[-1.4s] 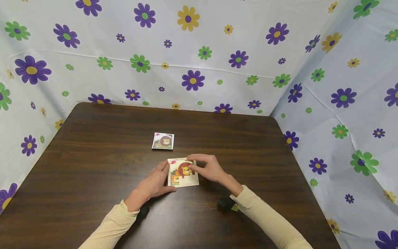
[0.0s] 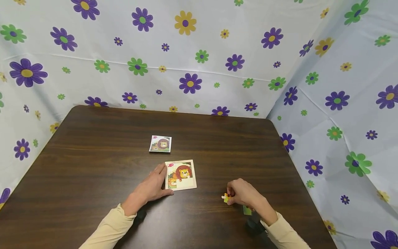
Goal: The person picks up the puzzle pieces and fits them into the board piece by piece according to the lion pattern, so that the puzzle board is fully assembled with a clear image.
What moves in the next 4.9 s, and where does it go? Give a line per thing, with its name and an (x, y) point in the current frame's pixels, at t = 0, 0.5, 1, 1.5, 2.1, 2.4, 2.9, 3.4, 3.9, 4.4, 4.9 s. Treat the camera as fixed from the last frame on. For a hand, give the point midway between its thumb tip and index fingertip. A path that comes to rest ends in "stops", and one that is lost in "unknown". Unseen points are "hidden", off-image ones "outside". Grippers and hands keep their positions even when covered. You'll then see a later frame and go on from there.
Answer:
yellow, red and green puzzle piece: (226, 198) (215, 183) (189, 173) (185, 169) (182, 173) (180, 176) (181, 179) (181, 182) (180, 182) (180, 180) (181, 184)
right hand: (228, 202) (217, 188) (189, 175) (184, 172) (181, 174) (179, 176) (178, 179) (178, 182) (176, 184) (177, 180) (179, 187)

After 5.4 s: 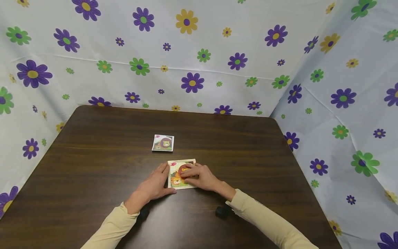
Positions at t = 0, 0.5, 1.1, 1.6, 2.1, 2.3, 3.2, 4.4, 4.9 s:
green corner puzzle piece: hidden hidden hidden hidden (250, 210) (250, 210) (249, 206) (219, 173) (198, 179)
right hand: (182, 182) (183, 181) (180, 187) (182, 186) (201, 163) (217, 170) (250, 211) (218, 173) (196, 175)

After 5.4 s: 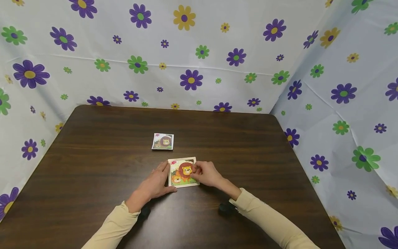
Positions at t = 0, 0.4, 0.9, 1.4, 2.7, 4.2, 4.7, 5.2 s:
right hand: (191, 177) (191, 178) (192, 168) (188, 182) (189, 181) stops

